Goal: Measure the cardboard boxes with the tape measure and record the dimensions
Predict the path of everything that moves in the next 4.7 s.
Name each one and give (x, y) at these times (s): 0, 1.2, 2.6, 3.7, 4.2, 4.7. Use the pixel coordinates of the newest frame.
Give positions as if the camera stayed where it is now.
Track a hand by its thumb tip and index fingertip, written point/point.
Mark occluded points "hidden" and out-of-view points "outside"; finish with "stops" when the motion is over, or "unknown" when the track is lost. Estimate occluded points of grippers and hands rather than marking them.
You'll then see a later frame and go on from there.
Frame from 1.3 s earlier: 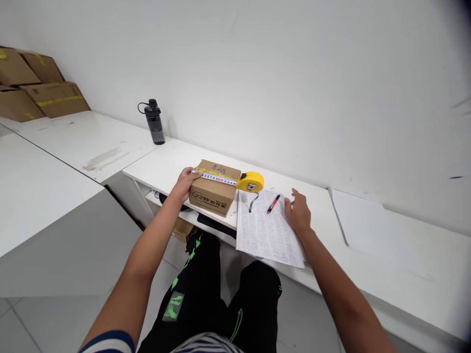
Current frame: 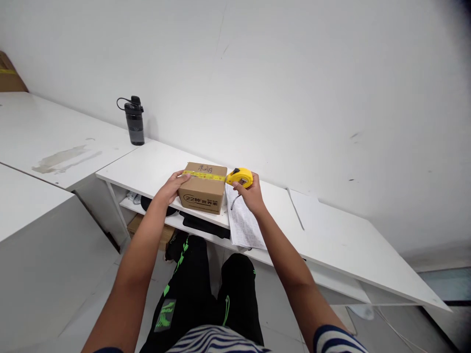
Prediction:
yellow tape measure: (241, 177) hidden (210, 162) (229, 170) (204, 161) (214, 160)
left hand: (190, 174)/(186, 172) (193, 172)/(184, 160) (189, 170)/(193, 165) (188, 168)/(193, 160) unknown

